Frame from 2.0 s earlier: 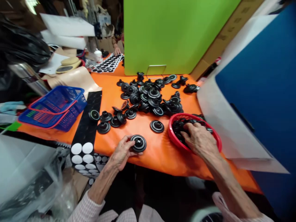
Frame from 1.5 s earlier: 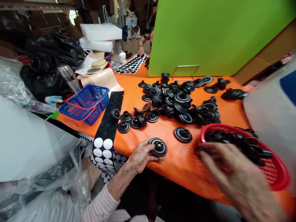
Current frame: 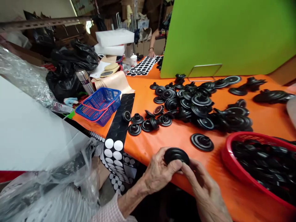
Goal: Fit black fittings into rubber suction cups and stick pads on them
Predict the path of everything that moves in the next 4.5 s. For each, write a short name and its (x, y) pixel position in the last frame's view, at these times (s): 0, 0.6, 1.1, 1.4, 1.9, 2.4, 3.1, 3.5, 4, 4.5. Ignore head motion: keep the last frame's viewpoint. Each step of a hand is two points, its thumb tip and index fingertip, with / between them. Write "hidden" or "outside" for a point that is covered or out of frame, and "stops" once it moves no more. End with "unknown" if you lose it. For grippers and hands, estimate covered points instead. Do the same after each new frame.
black rubber suction cup: (176, 158) (166, 138) stops
black rubber suction cup: (127, 116) (125, 114) (148, 142) (149, 139) stops
black rubber suction cup: hidden hidden (172, 114) (172, 114) (176, 147) (172, 153) (179, 161) (184, 161) (189, 162) (178, 138)
small black fitting: hidden hidden hidden hidden hidden (295, 161) (190, 165) (191, 167) (191, 170) hidden
left hand: (184, 162)/(181, 153) (125, 115)/(128, 114) (147, 134)/(147, 140) (145, 132)/(145, 130) (181, 141)/(179, 142) (178, 150)/(176, 151) (188, 162)/(187, 159) (195, 171)/(189, 158) (195, 175)/(189, 156) (192, 144)/(181, 131)
right hand: (180, 165)/(180, 160) (175, 134)/(175, 133) (169, 121)/(165, 114) (169, 122)/(168, 118) (221, 149)/(215, 137) outside (193, 166)/(193, 167) (191, 168)/(188, 160) (193, 171)/(193, 159) (203, 154)/(200, 143)

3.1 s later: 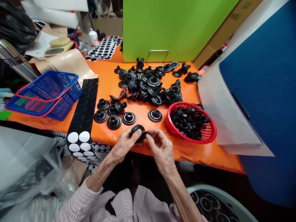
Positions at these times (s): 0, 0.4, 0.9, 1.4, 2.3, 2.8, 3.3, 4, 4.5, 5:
black rubber suction cup: (138, 133) (140, 132) (143, 131) (136, 115) (137, 104) stops
black rubber suction cup: (155, 115) (155, 115) (155, 115) (155, 115) (139, 132) (130, 125) (134, 130) (139, 131) (145, 117) (144, 116)
small black fitting: hidden hidden hidden hidden (202, 122) (150, 134) (146, 131) hidden hidden hidden
left hand: (142, 132)/(144, 130) (146, 136)/(144, 129) (146, 140)/(144, 127) (145, 117)/(139, 109) (140, 126)/(142, 129) (133, 122)/(133, 123) (138, 129)/(139, 127) (143, 134)/(142, 126) (124, 94)/(123, 89) (122, 83)/(126, 87)
right hand: (146, 134)/(147, 135) (144, 136)/(144, 131) (145, 137)/(146, 129) (152, 123)/(151, 116) (200, 123)/(199, 121) (149, 136)/(148, 133) (146, 135)/(145, 130) (142, 134)/(142, 129) (153, 115)/(149, 115) (200, 113)/(198, 109)

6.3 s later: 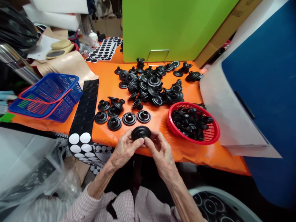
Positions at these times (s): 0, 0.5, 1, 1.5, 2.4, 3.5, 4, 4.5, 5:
black rubber suction cup: (141, 134) (145, 113) (157, 110) stops
black rubber suction cup: (133, 97) (132, 95) (132, 102) (135, 135) (133, 134) (139, 136) (129, 105) (135, 98) hidden
black rubber suction cup: hidden hidden hidden hidden hidden hidden hidden (153, 82) (161, 88)
small black fitting: hidden hidden (206, 116) (152, 137) hidden hidden hidden hidden hidden
left hand: (145, 139)/(145, 132) (132, 100)/(132, 93) (130, 96)/(131, 100) (134, 129)/(135, 132) (135, 132)/(135, 131) (143, 139)/(143, 132) (137, 109)/(132, 102) (135, 102)/(134, 100) (150, 100)/(156, 89)
right hand: (144, 137)/(144, 133) (154, 113)/(149, 116) (209, 116)/(206, 116) (156, 134)/(152, 133) unknown

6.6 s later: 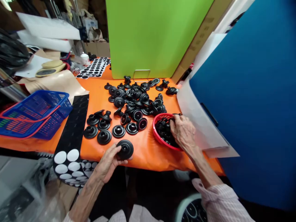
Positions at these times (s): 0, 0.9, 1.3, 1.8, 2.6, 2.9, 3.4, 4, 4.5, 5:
black rubber suction cup: (124, 150) (122, 152) (122, 153) (124, 149) (125, 147) (120, 142) (120, 147) (125, 148) (125, 148) (125, 144)
small black fitting: (172, 120) (133, 152) hidden hidden (126, 153) (124, 148) (138, 151) (132, 152) hidden hidden
left hand: (124, 146)/(124, 147) (124, 150)/(125, 147) (128, 153)/(126, 146) (128, 152)/(128, 144) (126, 155)/(125, 145) (123, 146)/(122, 141) (122, 142)/(126, 142) (127, 148)/(130, 145) (128, 152)/(129, 145) (127, 150)/(128, 141)
right hand: (172, 121)/(170, 120) (133, 157)/(132, 150) (130, 160)/(127, 149) (129, 152)/(129, 145) (126, 153)/(129, 143) (126, 148)/(129, 134) (135, 155)/(131, 144) (130, 155)/(128, 147) (129, 152)/(129, 149) (128, 149)/(129, 144)

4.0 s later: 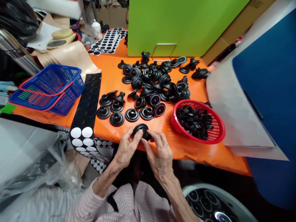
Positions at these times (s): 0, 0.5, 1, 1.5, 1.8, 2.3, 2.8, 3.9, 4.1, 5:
black rubber suction cup: (141, 131) (142, 132) (143, 128) (141, 120) (140, 124) (129, 99) (129, 95) stops
black rubber suction cup: hidden hidden hidden hidden hidden hidden (147, 90) (150, 128) (146, 129) (142, 128)
left hand: (144, 132)/(145, 129) (145, 136)/(145, 129) (145, 135)/(145, 125) (142, 117)/(143, 115) (141, 122)/(141, 119) (129, 97)/(128, 92) (131, 102)/(132, 97) (145, 119)/(151, 119) (148, 124)/(150, 123) (140, 122)/(143, 118)
right hand: (145, 140)/(144, 131) (145, 136)/(144, 134) (146, 133)/(146, 128) (145, 128)/(150, 113) (142, 129)/(144, 125) (153, 95)/(151, 95) (145, 93)/(147, 85) (145, 136)/(150, 121) (175, 126)/(173, 115) unknown

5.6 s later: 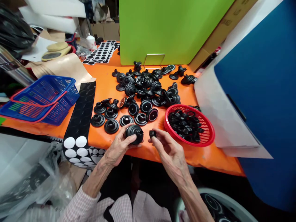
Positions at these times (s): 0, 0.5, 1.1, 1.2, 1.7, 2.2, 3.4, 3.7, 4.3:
black rubber suction cup: (134, 134) (137, 136) (137, 137) (136, 138) (139, 134) (147, 131) (144, 136) (142, 133) (140, 139)
small black fitting: (152, 134) (147, 141) (145, 140) (144, 140) (142, 140) (143, 139) (136, 134) (131, 136) hidden
left hand: (136, 135)/(135, 125) (142, 139)/(138, 127) (142, 143)/(138, 129) (142, 144)/(138, 130) (144, 142)/(139, 128) (134, 128)/(140, 126) (137, 138)/(138, 129) (137, 137)/(137, 125) (136, 143)/(137, 127)
right hand: (151, 138)/(150, 131) (145, 144)/(143, 134) (143, 141)/(140, 133) (142, 141)/(140, 134) (146, 140)/(145, 131) (143, 141)/(151, 130) (139, 138)/(143, 137) (139, 136)/(144, 129) (140, 128)/(139, 130)

